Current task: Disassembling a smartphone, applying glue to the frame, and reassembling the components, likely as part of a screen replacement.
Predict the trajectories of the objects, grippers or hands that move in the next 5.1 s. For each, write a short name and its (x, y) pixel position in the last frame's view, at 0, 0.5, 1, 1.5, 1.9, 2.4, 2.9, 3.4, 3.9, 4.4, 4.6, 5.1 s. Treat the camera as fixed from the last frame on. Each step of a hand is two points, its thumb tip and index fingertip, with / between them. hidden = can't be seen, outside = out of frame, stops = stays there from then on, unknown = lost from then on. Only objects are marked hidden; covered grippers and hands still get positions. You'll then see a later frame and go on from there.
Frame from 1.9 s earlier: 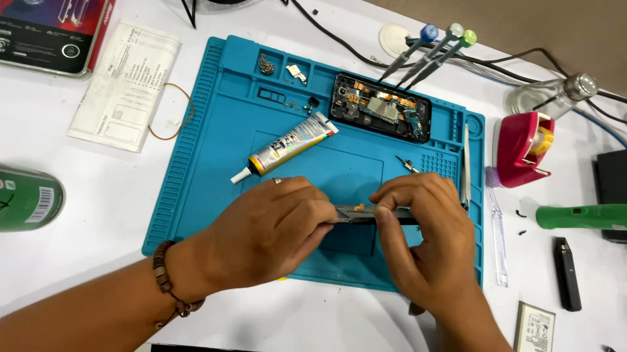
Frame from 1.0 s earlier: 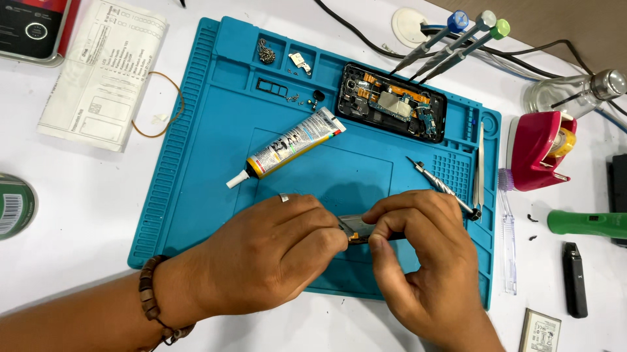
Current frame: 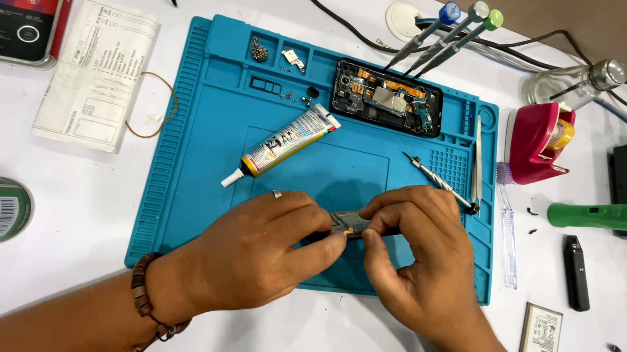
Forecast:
phone screen and metal frame assembly: (355, 224) (354, 223) (355, 222) (355, 220) (355, 219) (357, 218) (355, 217) (355, 217) (351, 212) (359, 215) (359, 214) (354, 214)
left hand: (329, 239)/(339, 238) (328, 239)/(337, 238) (331, 238)/(334, 238) (325, 233)/(336, 235) (325, 235)/(336, 235) (327, 232)/(337, 231) (324, 230)/(335, 230) (326, 230)/(340, 228) (326, 219)/(336, 218) (329, 231)/(324, 218) (328, 229)/(324, 216) (307, 229)/(324, 230)
right hand: (371, 229)/(373, 240) (365, 228)/(369, 236) (378, 227)/(368, 223) (378, 237)/(367, 235) (371, 238)/(367, 235) (378, 233)/(376, 237) (377, 233)/(371, 232) (372, 231)/(370, 231) (359, 229)/(357, 214) (361, 240)/(347, 232) (365, 241)/(346, 231) (365, 242)/(347, 235)

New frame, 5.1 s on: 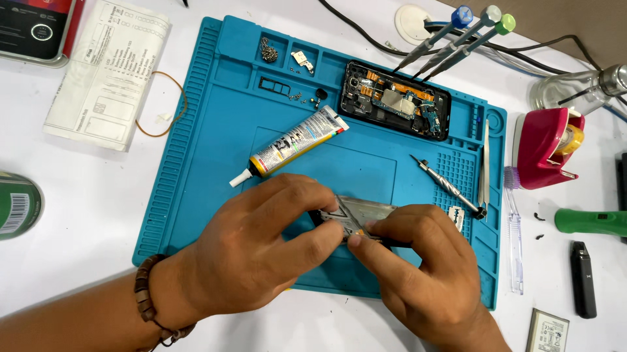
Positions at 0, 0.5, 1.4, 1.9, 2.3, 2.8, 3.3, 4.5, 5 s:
phone screen and metal frame assembly: (364, 217) (353, 219) (345, 243) (343, 243) (344, 245) (343, 245) (338, 270) (327, 282) (331, 278)
left hand: (319, 231)/(335, 232) (342, 237)/(315, 161) (348, 271)/(352, 166) (349, 270)/(356, 168) (350, 275)/(356, 172) (349, 272)/(356, 173) (345, 283)/(376, 204) (344, 290)/(377, 228) (344, 286)/(377, 223)
right hand: (375, 245)/(357, 238) (366, 237)/(373, 239) (366, 278)/(363, 250) (360, 276)/(363, 250) (361, 279)/(363, 252) (361, 277)/(362, 252) (380, 274)/(375, 260) (370, 268)/(364, 264) (380, 276)/(378, 263)

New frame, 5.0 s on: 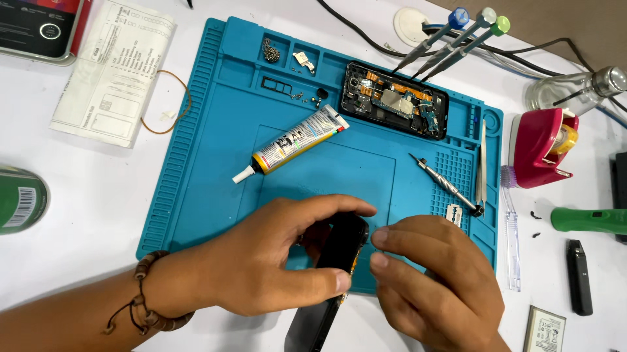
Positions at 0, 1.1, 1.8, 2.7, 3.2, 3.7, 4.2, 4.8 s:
phone screen and metal frame assembly: (333, 272) (332, 267) (334, 262) (330, 222) (334, 224) (327, 222) (331, 209) (326, 206)
left hand: (346, 279)/(377, 219) (347, 280)/(374, 209) (344, 277)/(375, 198) (313, 237)/(337, 166) (314, 240)/(346, 164) (301, 235)/(332, 168) (321, 216)/(332, 155) (311, 216)/(330, 155)
right hand: (381, 269)/(379, 256) (378, 282)/(366, 255) (364, 274)/(362, 257) (322, 277)/(345, 203) (325, 272)/(350, 197) (317, 273)/(349, 201) (342, 244)/(348, 224) (343, 242)/(336, 228)

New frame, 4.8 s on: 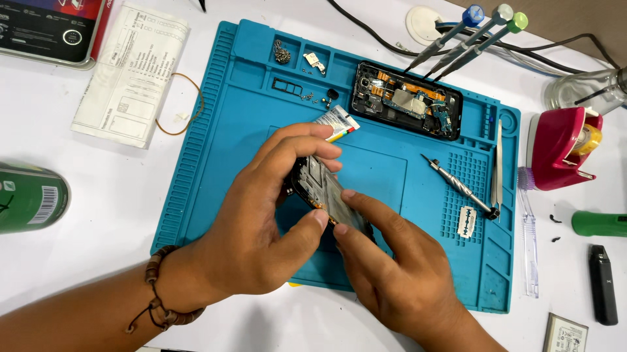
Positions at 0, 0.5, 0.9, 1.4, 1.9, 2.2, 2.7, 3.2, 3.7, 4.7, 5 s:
phone screen and metal frame assembly: (333, 205) (334, 205) (337, 211) (334, 205) (334, 205) (334, 204) (331, 204) (334, 203) (344, 215) (349, 215) (349, 216)
left hand: (317, 215)/(337, 154) (319, 216)/(337, 153) (320, 215)/(338, 153) (324, 213)/(337, 154) (324, 216)/(340, 146) (326, 216)/(340, 145) (309, 203)/(335, 141) (309, 197)/(337, 137) (316, 226)/(348, 140) (317, 246)/(350, 147) (326, 248)/(354, 156)
right hand: (350, 242)/(343, 227) (348, 243)/(337, 227) (342, 244)/(366, 227) (350, 239)/(347, 232) (346, 240)/(346, 233) (350, 241)/(347, 231) (340, 243)/(339, 231) (345, 243)/(339, 230) (342, 261)/(386, 177) (345, 265)/(406, 194) (344, 267)/(401, 192)

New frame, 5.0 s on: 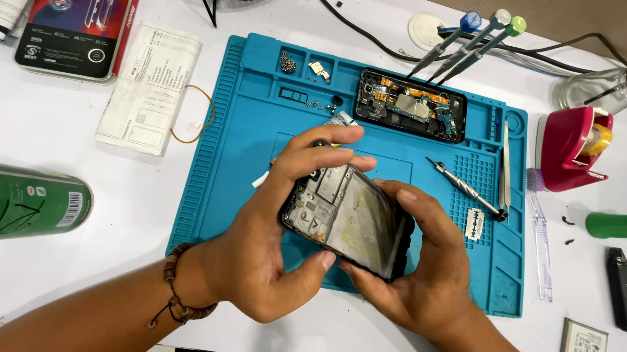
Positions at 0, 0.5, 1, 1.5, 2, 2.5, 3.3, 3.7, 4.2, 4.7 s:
phone screen and metal frame assembly: (349, 217) (346, 214) (353, 197) (337, 230) (332, 246) (340, 238) (343, 250) stops
phone motherboard with silver shield: (411, 108) (411, 108) (411, 108) (411, 108) (411, 108) (412, 104) (424, 109) (436, 112) (405, 167) (403, 163)
left hand: (325, 247)/(350, 160) (327, 242)/(348, 159) (360, 235)/(339, 127) (349, 242)/(336, 133) (351, 269)/(351, 160) (360, 274)/(366, 177) (362, 268)/(367, 183) (365, 258)/(368, 185) (356, 191)/(360, 155) (334, 5)/(325, 17)
right hand: (348, 269)/(401, 195) (345, 266)/(398, 194) (339, 245)/(396, 166) (441, 156)/(454, 132) (421, 114)/(425, 89) (415, 117)/(418, 90) (420, 119)/(426, 99) (464, 116)/(459, 106) (431, 168)/(424, 158) (421, 170)/(423, 156)

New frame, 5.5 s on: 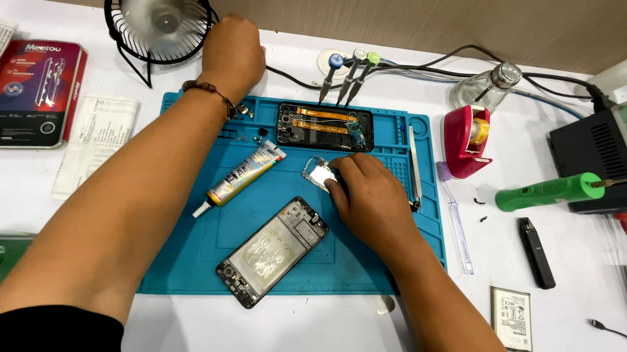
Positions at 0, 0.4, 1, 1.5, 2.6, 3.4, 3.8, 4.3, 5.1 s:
phone screen and metal frame assembly: (271, 252) (271, 252) (271, 252) (271, 252) (295, 239) (286, 227) (292, 232) (293, 242) (292, 246)
left hand: (258, 49)/(247, 53) (289, 60)/(288, 58) (311, 208)/(315, 198) (312, 211)/(321, 205) (308, 274)/(297, 201) (307, 236)/(287, 187) (299, 226)/(294, 193) (302, 231)/(293, 196) (303, 233)/(291, 198)
right hand: (327, 182)/(333, 166) (335, 175)/(340, 157) (323, 201)/(312, 189) (323, 209)/(316, 188) (329, 205)/(322, 196) (336, 191)/(335, 183) (326, 193)/(327, 184) (314, 191)/(313, 190) (309, 195)/(312, 189)

